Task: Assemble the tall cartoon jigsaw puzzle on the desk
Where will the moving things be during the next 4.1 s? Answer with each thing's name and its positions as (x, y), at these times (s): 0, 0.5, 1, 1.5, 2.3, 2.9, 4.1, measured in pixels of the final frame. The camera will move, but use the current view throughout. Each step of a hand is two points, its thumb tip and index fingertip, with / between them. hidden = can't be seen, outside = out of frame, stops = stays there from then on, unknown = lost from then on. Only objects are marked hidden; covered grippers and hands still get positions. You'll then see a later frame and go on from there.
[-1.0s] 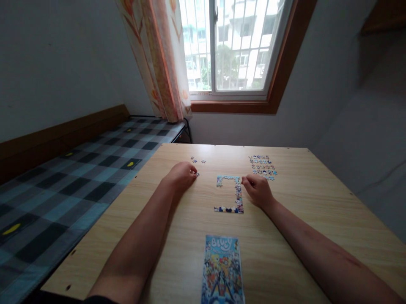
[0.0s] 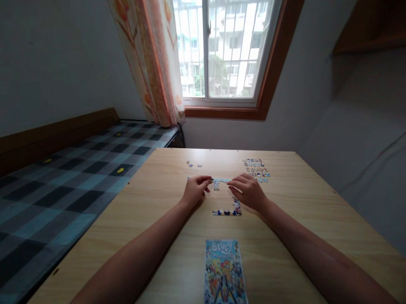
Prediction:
small blue cartoon jigsaw piece: (211, 180) (213, 182) (214, 184) (215, 189) stops
left hand: (212, 181)/(213, 179) (215, 181)/(211, 182) (217, 184)/(214, 186) (208, 185)/(213, 184) (210, 190)/(218, 189) (210, 189)/(217, 188) (193, 174)/(192, 178)
right hand: (231, 186)/(227, 186) (216, 186)/(215, 188) (216, 187)/(214, 186) (219, 191)/(217, 194) (218, 193)/(217, 195) (225, 181)/(225, 183) (230, 177)/(229, 180)

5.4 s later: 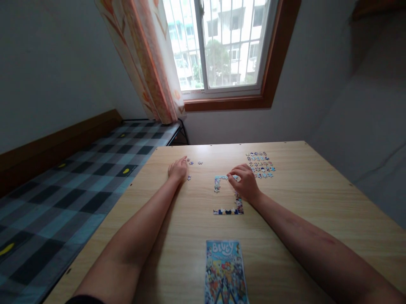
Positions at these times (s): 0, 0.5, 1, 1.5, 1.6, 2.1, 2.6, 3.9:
small blue cartoon jigsaw piece: (188, 160) (181, 165) (195, 193) (213, 197) (215, 198) (217, 193) stops
left hand: (184, 160)/(187, 158) (180, 166)/(183, 166) (195, 193)/(192, 196) (209, 197)/(210, 199) (211, 198)/(212, 200) (213, 192)/(216, 193) (215, 193)/(217, 194) (181, 168)/(184, 167)
right hand: (229, 174)/(229, 179) (230, 172)/(230, 176) (229, 173)/(228, 176) (224, 178)/(223, 181) (222, 181)/(221, 184) (220, 188)/(219, 190) (219, 190)/(218, 191) (230, 170)/(229, 174)

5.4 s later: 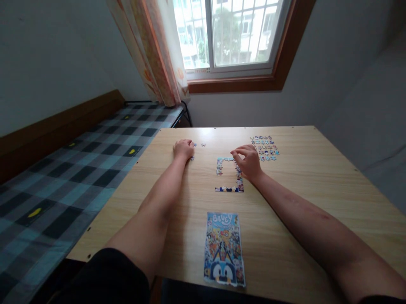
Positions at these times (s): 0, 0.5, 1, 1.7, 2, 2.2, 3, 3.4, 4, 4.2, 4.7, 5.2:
small blue cartoon jigsaw piece: (203, 145) (203, 145) (203, 145) (203, 146) (203, 145) (204, 147) (213, 163) (215, 166) (217, 175) stops
right hand: (233, 151)/(231, 155) (233, 151)/(231, 155) (233, 151)/(231, 155) (233, 151)/(231, 155) (232, 151)/(231, 155) (233, 151)/(230, 155) (219, 166)/(216, 166) (219, 167)/(217, 169) (220, 177)/(219, 180) (221, 177)/(220, 180) (220, 177)/(219, 180) (224, 164)/(222, 166)

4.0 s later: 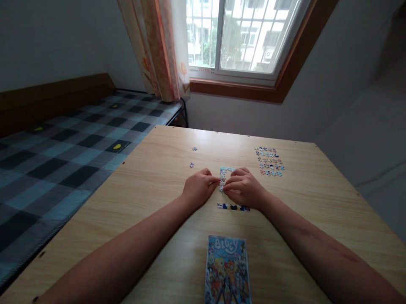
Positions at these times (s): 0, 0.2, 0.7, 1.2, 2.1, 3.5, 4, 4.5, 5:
small blue cartoon jigsaw piece: (192, 165) (192, 165) (192, 165) (192, 165) (193, 165) (201, 166) (203, 171) stops
left hand: (218, 183)/(220, 182) (220, 184)/(221, 183) (219, 184)/(221, 184) (218, 182)/(220, 180) (191, 165)/(193, 163) (200, 165)/(198, 167) (201, 167)/(201, 169) (194, 160)/(196, 163) (197, 170)/(199, 170)
right hand: (225, 191)/(224, 194) (226, 190)/(224, 194) (225, 191)/(223, 194) (231, 176)/(228, 178) (239, 169)/(236, 170) (260, 178)/(257, 179) stops

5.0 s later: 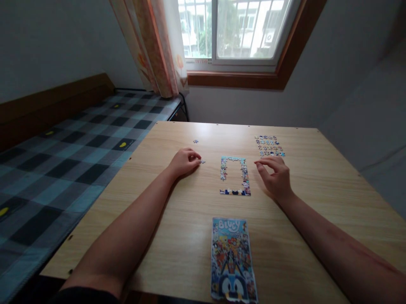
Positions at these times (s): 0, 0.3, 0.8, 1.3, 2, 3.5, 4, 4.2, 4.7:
small blue cartoon jigsaw piece: (202, 162) (203, 161) (222, 180) (224, 181) (224, 180) (224, 181) (224, 181) (224, 181) hidden
small purple-blue cartoon jigsaw piece: (195, 141) (195, 141) (195, 141) (195, 141) (195, 141) (196, 140) (210, 154) (227, 174) (228, 183)
left hand: (199, 161)/(200, 161) (200, 163)/(201, 163) (222, 180)/(222, 180) (222, 182)/(223, 180) (226, 178)/(228, 178) (196, 142)/(196, 141) (211, 157)/(206, 157) (227, 174)/(221, 175) (230, 180)/(223, 182)
right hand: (258, 164)/(255, 165) (258, 164)/(255, 166) (257, 164)/(254, 166) (257, 164)/(253, 166) (256, 164)/(253, 166) (255, 164)/(252, 166) (248, 168)/(244, 168) (238, 179)/(234, 178) (231, 187)/(227, 186)

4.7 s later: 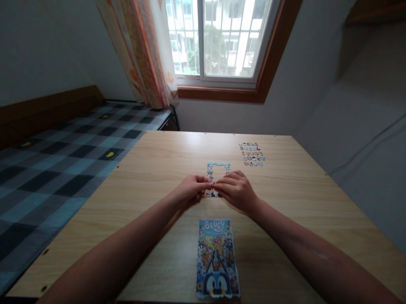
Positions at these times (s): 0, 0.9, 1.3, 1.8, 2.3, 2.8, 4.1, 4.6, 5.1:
left hand: (215, 184)/(209, 187) (213, 197)/(216, 178) (213, 196)/(216, 178) (213, 196)/(216, 178) (210, 189)/(214, 175) stops
right hand: (216, 190)/(212, 189) (212, 192)/(211, 194) (212, 193)/(210, 194) (212, 192)/(210, 192) (216, 189)/(214, 189) (215, 199)/(212, 199) (211, 197)/(213, 197) stops

